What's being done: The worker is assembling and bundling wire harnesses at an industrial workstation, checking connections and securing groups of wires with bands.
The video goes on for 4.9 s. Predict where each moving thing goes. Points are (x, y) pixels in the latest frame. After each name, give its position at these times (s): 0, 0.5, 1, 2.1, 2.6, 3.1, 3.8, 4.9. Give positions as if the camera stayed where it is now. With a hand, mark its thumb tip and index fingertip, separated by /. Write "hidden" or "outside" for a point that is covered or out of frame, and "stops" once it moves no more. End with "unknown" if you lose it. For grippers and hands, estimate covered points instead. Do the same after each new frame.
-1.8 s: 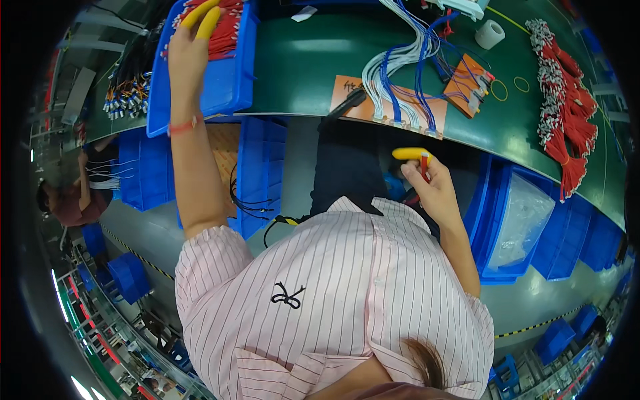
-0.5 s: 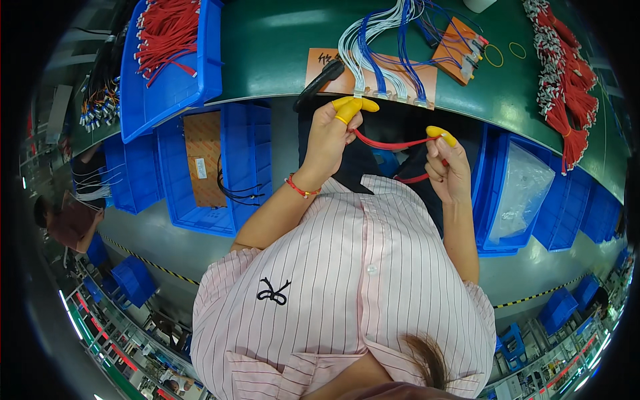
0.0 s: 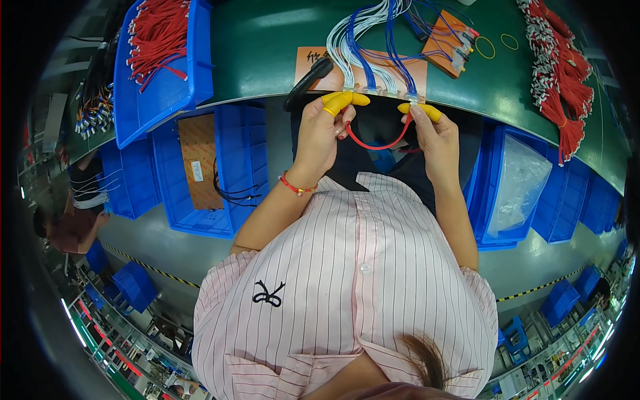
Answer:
red wire with white connectors: (411, 151) (403, 155) (417, 162) hidden (399, 177) (386, 139) (382, 147) (380, 153)
red wire with white connectors: (378, 148) (381, 151) (382, 147) hidden (357, 171) (347, 150) (351, 150) (339, 147)
left hand: (343, 96)/(360, 102) (341, 98)/(361, 100) (347, 94)/(368, 101) (389, 134)/(394, 119) (367, 122)/(382, 114) (345, 102)/(358, 110) (338, 102)/(355, 103) (336, 106)/(355, 104)
right hand: (416, 107)/(406, 110) (418, 102)/(407, 114) (428, 108)/(413, 122) (410, 129)/(396, 113) (388, 125)/(380, 137) (423, 147)/(417, 141) (420, 113)/(406, 114) (418, 106)/(403, 109)

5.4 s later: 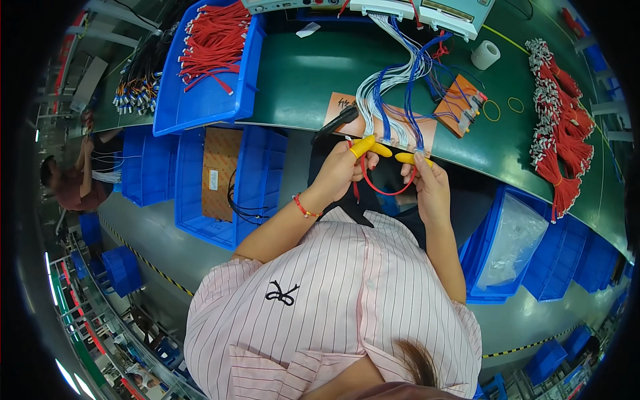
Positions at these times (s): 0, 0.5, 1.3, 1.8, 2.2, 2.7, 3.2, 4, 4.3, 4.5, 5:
red wire with white connectors: (388, 194) (388, 191) (560, 110) hidden hidden hidden hidden hidden hidden hidden hidden
red wire with white connectors: (356, 186) (354, 187) (176, 133) hidden hidden hidden hidden hidden hidden hidden hidden
bundle of red wires: (560, 182) (560, 182) (560, 182) (560, 182) (560, 182) (560, 182) (558, 174) (470, 176) (425, 168) (437, 170) (444, 163)
small white paper label: hidden hidden hidden hidden hidden hidden hidden (441, 183) (417, 167) (425, 175) (433, 170)
yellow rubber band: (559, 182) (559, 182) (559, 182) (559, 182) (559, 182) (559, 182) (510, 177) (422, 173) (409, 166) (413, 174) (418, 169)
left hand: (366, 143)/(378, 153) (357, 148)/(371, 149) (110, 158)/(148, 104) (206, 46)/(200, 29) unknown
right hand: (420, 155)/(403, 161) (420, 162)/(407, 168) (616, 191)/(619, 173) unknown

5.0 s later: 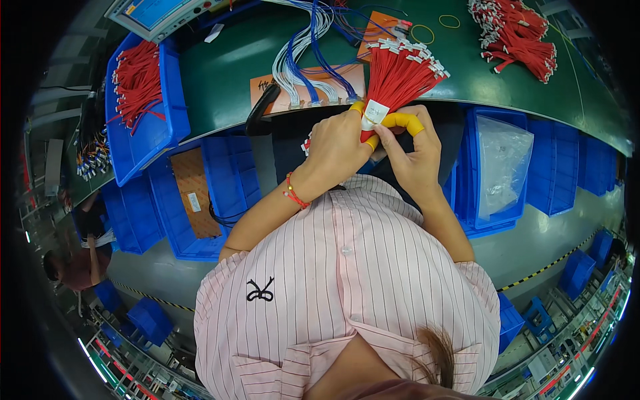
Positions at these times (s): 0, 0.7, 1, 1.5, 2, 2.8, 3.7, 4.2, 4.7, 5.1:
bundle of red wires: (381, 103) (383, 101) (382, 108) (386, 133) (380, 122) (380, 123) (379, 143) (361, 181) (327, 159) (320, 150)
small white paper label: (375, 114) (376, 110) (387, 109) (396, 22) stops
yellow rubber band: (375, 120) (377, 130) (378, 134) (380, 140) (375, 126) (378, 132) (395, 149) (411, 115) (425, 85) (425, 85)
left hand: (370, 138)/(362, 121) (366, 135)/(363, 114) (375, 141)/(366, 123) (386, 163)/(375, 148) (387, 153)/(381, 142) (381, 153)/(377, 138) (366, 178)/(366, 163) (351, 208)/(359, 187) (330, 189)/(325, 180) (328, 185)/(325, 175)
right hand: (378, 130)/(388, 122) (378, 117)/(392, 103) (396, 111)/(400, 107) (440, 52)/(444, 43) (389, 143)/(395, 133) (394, 143)/(398, 133) (431, 188)/(431, 179) (492, 72)/(482, 70) (431, 66)/(440, 53) (398, 159)/(407, 169)

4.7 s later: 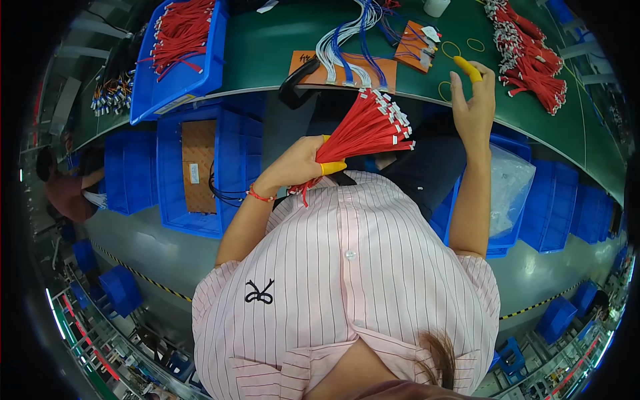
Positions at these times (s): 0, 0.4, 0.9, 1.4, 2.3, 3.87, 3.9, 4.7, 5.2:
bundle of red wires: (345, 142) (340, 134) (317, 128) (356, 187) (350, 156) (345, 129) (345, 129) (349, 114) (349, 114)
red wire with white connectors: hidden hidden hidden hidden hidden hidden hidden (354, 124) (367, 127)
left hand: (344, 167)/(341, 158) (343, 164)/(341, 154) (328, 120)/(335, 125) (365, 203)/(367, 190) (352, 166)/(348, 145) (308, 154)/(301, 121) (307, 152)/(301, 121) (332, 111)/(347, 109) (332, 97)/(341, 101)
right hand: (456, 74)/(464, 65) (411, 158)/(416, 170) (399, 145)/(403, 128) (377, 171)/(354, 156) (370, 163)/(371, 149) (350, 147)/(353, 132) (351, 147)/(354, 133) (362, 130)/(363, 128) (405, 134)/(401, 127)

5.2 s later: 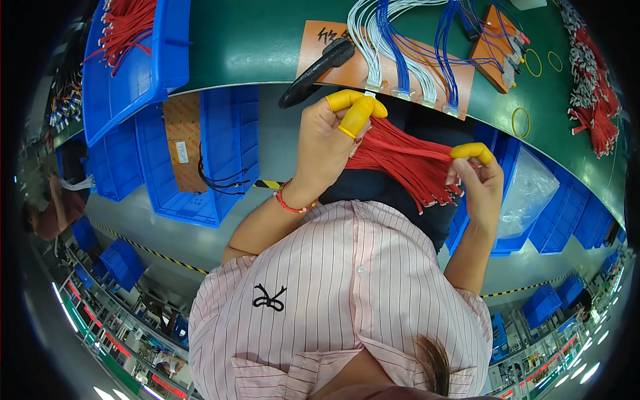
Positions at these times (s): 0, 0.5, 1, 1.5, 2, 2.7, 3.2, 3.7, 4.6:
red wire with white connectors: (412, 151) (392, 171) (392, 163) (393, 167) (392, 168) (400, 165) (382, 223) (345, 109) (340, 98)
red wire with white connectors: hidden hidden hidden hidden hidden hidden (409, 148) (401, 154) (397, 163)
left hand: (369, 104)/(381, 109) (363, 101)/(378, 100) (353, 106)/(372, 104) (343, 112)/(360, 108) (335, 112)/(353, 105) (366, 94)/(390, 107) (369, 150)/(382, 175) (362, 106)/(383, 115) (356, 98)/(376, 99)
right hand: (456, 162)/(451, 150) (460, 145)/(440, 129) (443, 126)/(430, 120) (445, 125)/(429, 123) (451, 123)/(430, 121) (388, 144)/(393, 136) (408, 148)/(406, 137) (430, 168)/(426, 152) (452, 126)/(435, 119)

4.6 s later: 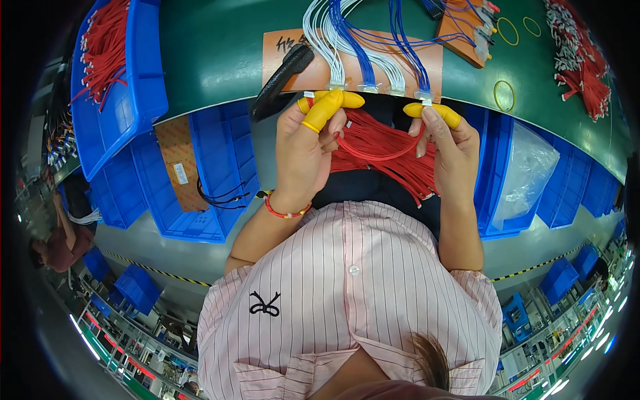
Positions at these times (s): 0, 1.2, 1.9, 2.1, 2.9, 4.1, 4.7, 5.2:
red wire with white connectors: (310, 103) (300, 134) (300, 135) (300, 136) (322, 104) (313, 147) (298, 106) (301, 109)
red wire with white connectors: (378, 158) (378, 163) (379, 165) (379, 164) (383, 158) (319, 148) (305, 115) (306, 110)
red wire with white connectors: hidden hidden hidden hidden hidden (383, 143) (377, 163) (379, 163)
left hand: (326, 101)/(346, 97) (311, 113)/(341, 110) (309, 113)/(340, 109) (308, 113)/(340, 109) (336, 94)/(365, 104) (321, 117)/(335, 111) (331, 100)/(341, 98) (320, 101)/(349, 97)
right hand: (430, 111)/(413, 107) (427, 108)/(409, 107) (431, 108)/(412, 107) (431, 107)/(413, 106) (376, 136)/(378, 126) (430, 154)/(418, 151) (424, 132)/(409, 122) (428, 109)/(414, 106)

